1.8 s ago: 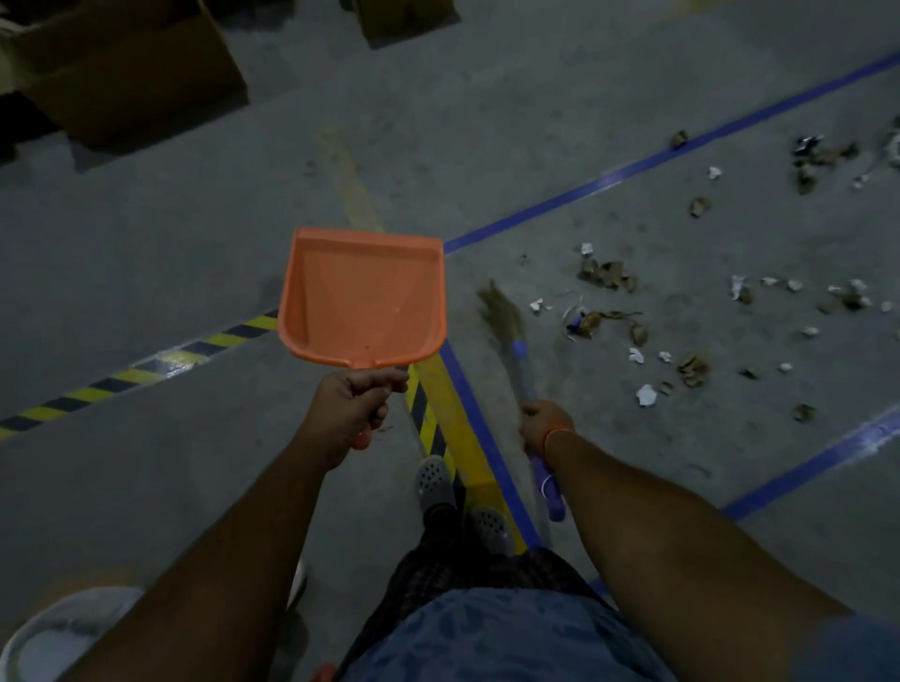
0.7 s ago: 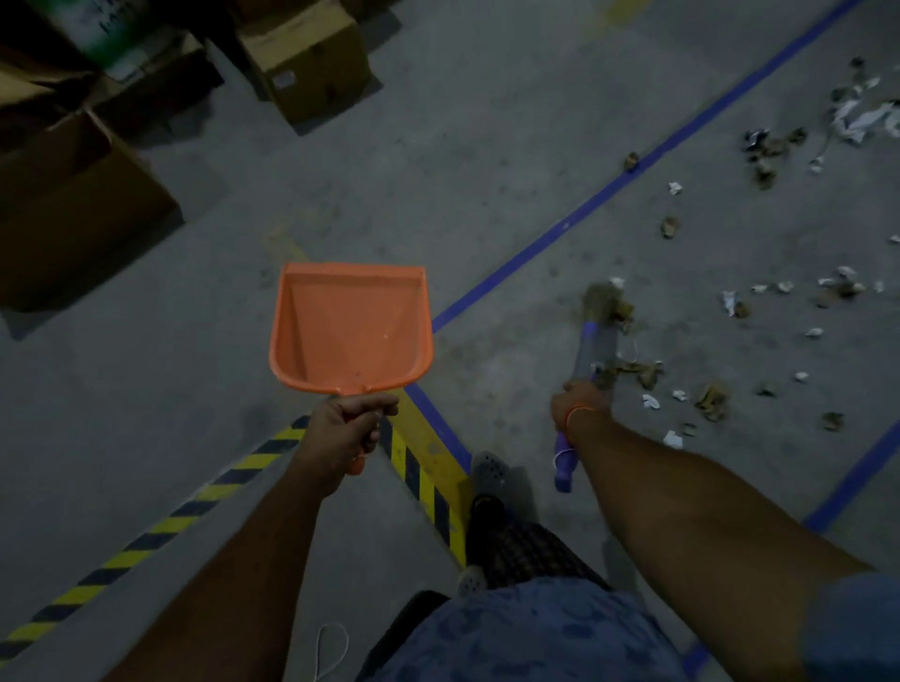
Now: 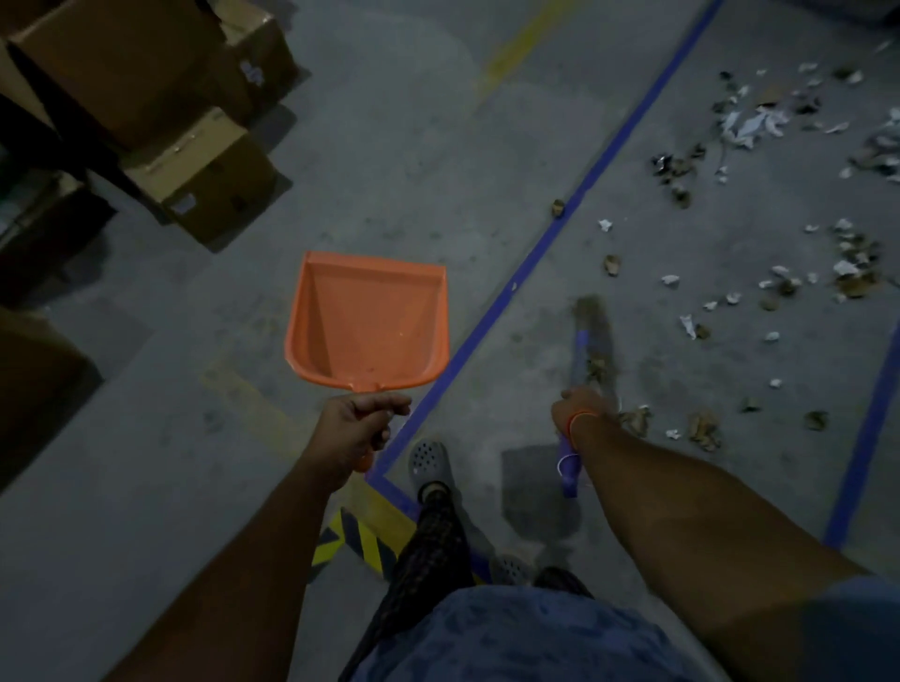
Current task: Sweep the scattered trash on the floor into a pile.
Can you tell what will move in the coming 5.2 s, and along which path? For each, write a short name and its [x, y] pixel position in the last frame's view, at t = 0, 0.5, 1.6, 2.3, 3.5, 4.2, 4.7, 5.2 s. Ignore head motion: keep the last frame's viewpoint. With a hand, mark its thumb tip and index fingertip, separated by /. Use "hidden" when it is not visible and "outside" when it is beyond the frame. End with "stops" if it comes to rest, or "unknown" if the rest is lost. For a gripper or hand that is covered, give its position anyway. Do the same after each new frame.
orange plastic dustpan: [370, 325] [380, 200] [483, 55] [500, 54] [470, 152] [592, 69] [677, 84] [742, 77]
grass broom with purple and grey handle: [579, 374] [504, 310] [596, 171] [561, 193] [449, 357] [562, 238] [590, 284] [670, 241]
paper and cardboard scraps: [738, 253] [714, 208] [758, 122] [711, 132] [655, 147] [727, 91] [768, 107] [797, 89]
left hand: [385, 414]/[403, 402] [378, 278]/[395, 271] [468, 118]/[483, 114] [464, 106]/[475, 111] [412, 183]/[413, 195] [528, 97]/[530, 106] [603, 105]/[608, 114] [664, 97]/[668, 108]
right hand: [559, 405]/[564, 396] [506, 346]/[505, 345] [579, 189]/[582, 196] [535, 236]/[542, 230] [401, 350]/[417, 360] [508, 240]/[527, 246] [559, 263]/[562, 282] [600, 242]/[616, 249]

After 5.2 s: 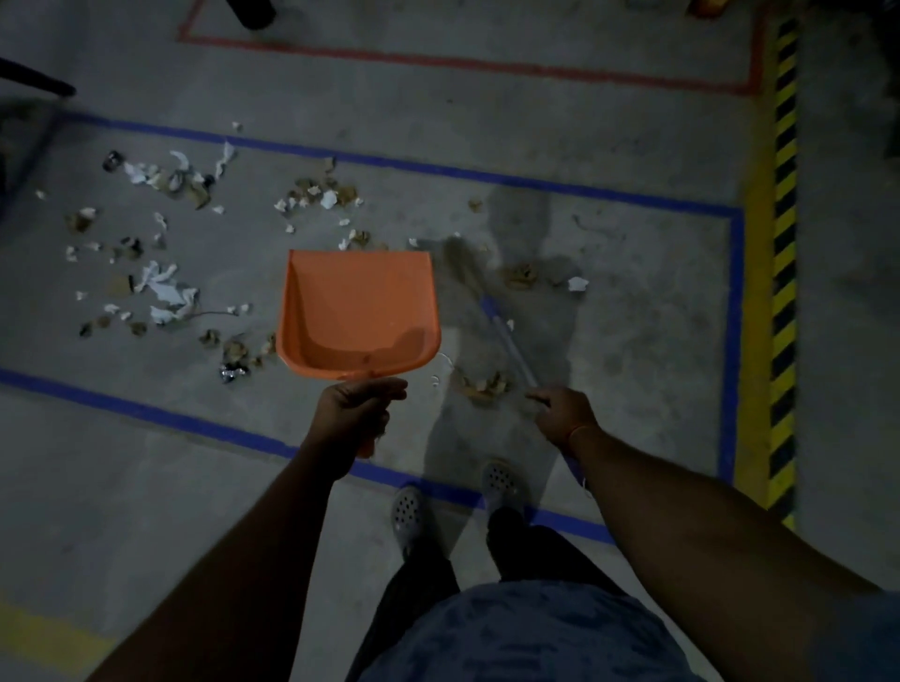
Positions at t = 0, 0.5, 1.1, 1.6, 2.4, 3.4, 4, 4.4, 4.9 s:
orange plastic dustpan: [360, 316] [368, 299] [358, 296] [285, 295] [225, 402] [54, 424] [47, 393] [22, 400] outside
grass broom with purple and grey handle: [512, 345] [597, 360] [499, 337] [471, 345] [402, 462] [267, 478] [290, 492] [215, 487] [204, 565]
paper and cardboard scraps: [274, 260] [277, 256] [263, 248] [211, 258] [160, 313] [72, 310] [63, 291] [35, 296] [4, 335]
left hand: [384, 397]/[402, 389] [386, 378]/[401, 374] [374, 375]/[389, 371] [285, 375]/[300, 375] [218, 484]/[238, 482] [60, 512]/[80, 505] [45, 471]/[66, 466] [15, 481]/[36, 476] outside/[2, 526]
right hand: [542, 416]/[530, 396] [592, 401]/[592, 391] [533, 395]/[523, 380] [476, 384]/[477, 372] [407, 535]/[414, 503] [272, 540]/[282, 509] [257, 569]/[280, 538] [193, 562]/[216, 531] [167, 633]/[196, 603]

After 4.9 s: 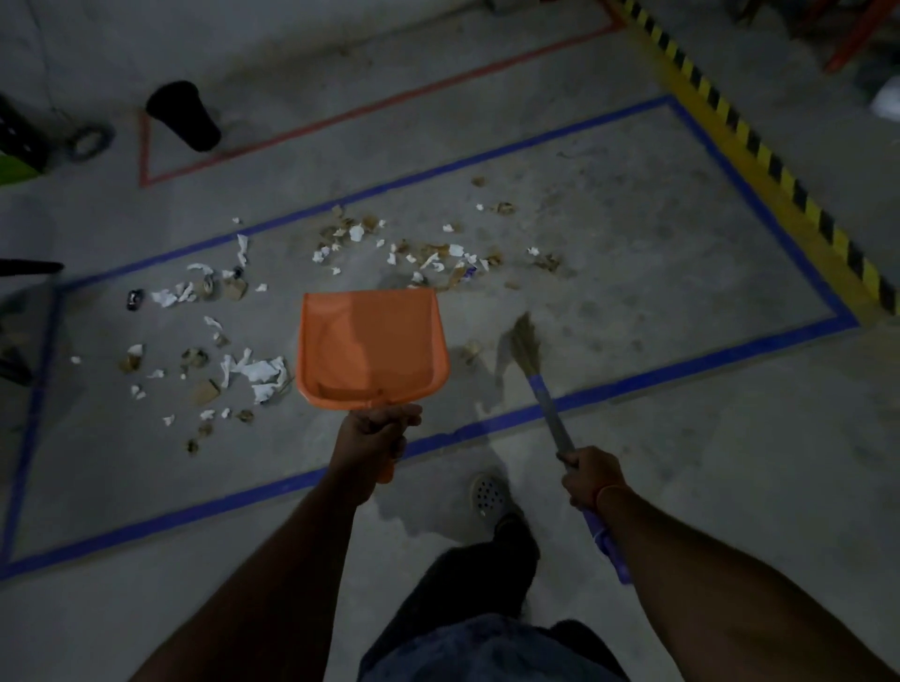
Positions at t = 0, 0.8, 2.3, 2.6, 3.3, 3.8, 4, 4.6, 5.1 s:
orange plastic dustpan: [373, 352] [359, 261] [330, 192] [332, 166] [352, 118] [393, 73] [395, 68] [366, 83] [329, 65]
grass broom with purple and grey handle: [551, 418] [517, 298] [484, 248] [464, 220] [485, 192] [525, 131] [556, 135] [480, 145] [504, 110]
paper and cardboard scraps: [295, 302] [287, 264] [265, 231] [267, 221] [290, 181] [315, 161] [315, 167] [311, 158] [285, 170]
left hand: [397, 425]/[413, 414] [388, 327]/[402, 316] [361, 244]/[371, 238] [361, 220]/[372, 212] [384, 165]/[394, 156] [423, 118]/[433, 112] [426, 109]/[433, 108] [401, 120]/[408, 116] [364, 100]/[371, 97]
right hand: [565, 478]/[562, 456] [546, 359]/[539, 341] [516, 273]/[505, 268] [509, 258]/[496, 248] [515, 211]/[507, 210] [562, 160]/[549, 156] [578, 159]/[571, 156] [530, 157]/[514, 157] [520, 129]/[516, 128]

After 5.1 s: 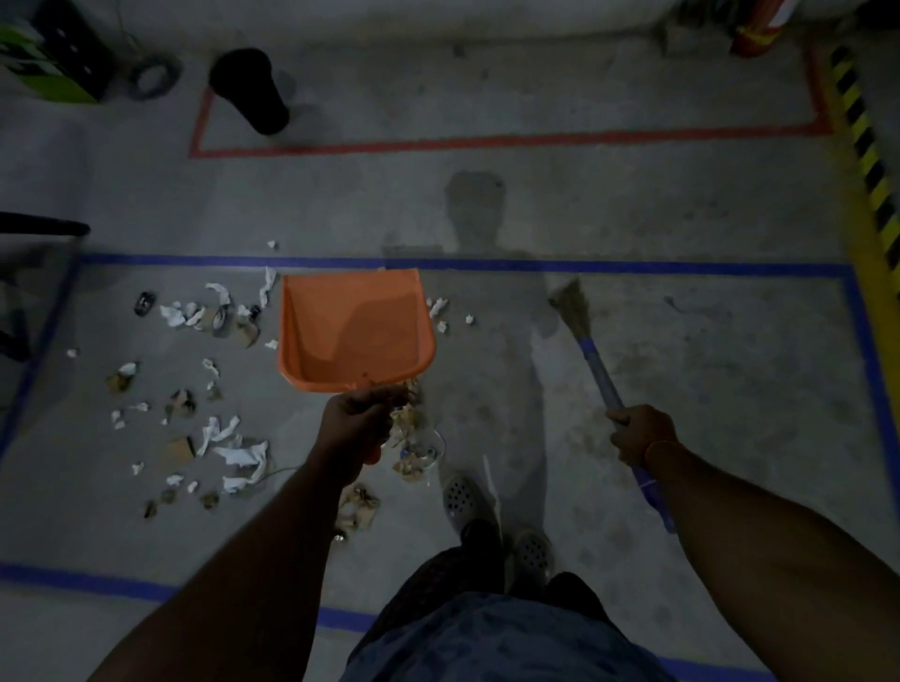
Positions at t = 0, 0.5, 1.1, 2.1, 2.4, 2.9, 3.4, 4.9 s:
orange plastic dustpan: [356, 332] [311, 307] [307, 305] outside outside outside outside outside
grass broom with purple and grey handle: [605, 385] [469, 366] [510, 306] [416, 525] [359, 605] [201, 640] [132, 664] outside
paper and cardboard scraps: [274, 394] [254, 380] [292, 341] [311, 485] [260, 556] [170, 536] [115, 533] outside
left hand: [388, 407]/[402, 395] [351, 374]/[364, 362] [370, 354]/[381, 334] outside outside outside outside outside
right hand: [616, 439]/[612, 417] [515, 406]/[497, 392] [560, 335]/[542, 329] [494, 540]/[462, 526] [428, 610]/[400, 595] [270, 655]/[251, 643] outside/[171, 669] outside

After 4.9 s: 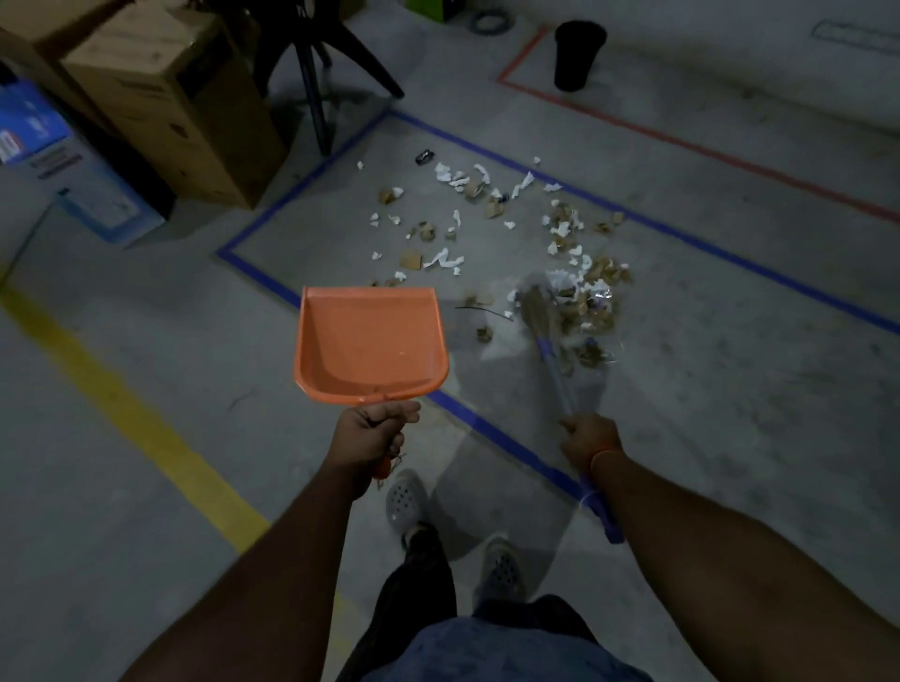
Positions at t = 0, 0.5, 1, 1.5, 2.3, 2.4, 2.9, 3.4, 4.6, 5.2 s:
orange plastic dustpan: [371, 347] [292, 311] [246, 275] [227, 215] [156, 159] [147, 153] [150, 118] [206, 64] [197, 42] [183, 40]
grass broom with purple and grey handle: [560, 385] [472, 371] [412, 323] [408, 272] [338, 238] [334, 229] [281, 207] [361, 169] [329, 145] [263, 117]
paper and cardboard scraps: [527, 260] [477, 232] [454, 216] [452, 193] [400, 156] [392, 154] [389, 135] [422, 120] [386, 99] [369, 89]
left hand: [396, 420]/[415, 411] [316, 378]/[333, 369] [272, 340]/[285, 331] [249, 276]/[261, 273] [170, 216]/[183, 206] [161, 208]/[174, 199] [160, 171]/[172, 164] [209, 116]/[222, 109] [189, 84]/[202, 81] [173, 83]/[185, 79]
right hand: [565, 443]/[561, 423] [466, 413]/[464, 406] [401, 357]/[409, 349] [390, 315]/[401, 305] [311, 268]/[324, 269] [306, 262]/[322, 258] [264, 232]/[273, 236] [323, 194]/[341, 195] [300, 158]/[316, 163] [246, 135]/[257, 138]

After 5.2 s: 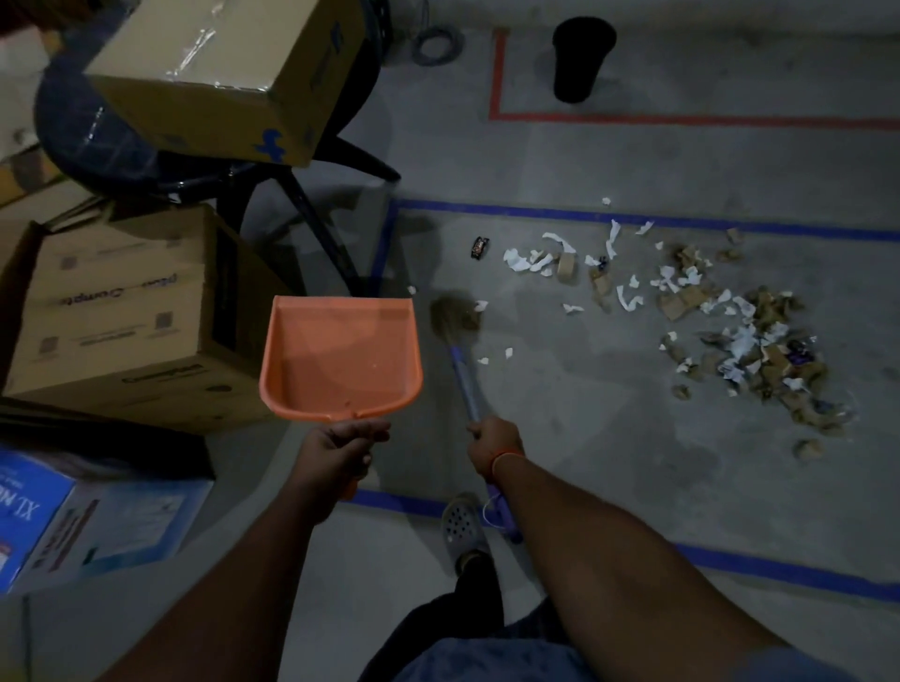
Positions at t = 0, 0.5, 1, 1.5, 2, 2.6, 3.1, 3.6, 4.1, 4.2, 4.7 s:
orange plastic dustpan: [342, 360] [360, 359] [395, 351] [396, 345] [357, 321] [403, 261] [433, 208] [415, 167] [468, 149] [475, 148] [497, 141]
grass broom with purple and grey handle: [468, 391] [544, 396] [540, 450] [555, 394] [455, 344] [567, 323] [567, 270] [501, 244] [587, 250] [601, 251] [608, 262]
paper and cardboard scraps: [703, 321] [713, 321] [731, 322] [726, 315] [690, 283] [711, 256] [728, 237] [705, 216] [720, 214] [726, 213] [742, 222]
left hand: [366, 444]/[385, 429] [382, 442]/[400, 430] [414, 431]/[434, 420] [415, 423]/[432, 412] [378, 395]/[394, 382] [418, 330]/[434, 319] [444, 274]/[459, 267] [420, 230]/[436, 225] [463, 215]/[484, 204] [469, 213]/[487, 205] [487, 210]/[509, 201]
right hand: [475, 440]/[473, 425] [519, 450]/[523, 436] [534, 506]/[539, 494] [549, 463]/[547, 440] [466, 381]/[465, 370] [545, 365]/[549, 360] [553, 323]/[552, 309] [497, 267]/[499, 269] [563, 270]/[570, 269] [575, 268]/[583, 268] [579, 299]/[587, 290]

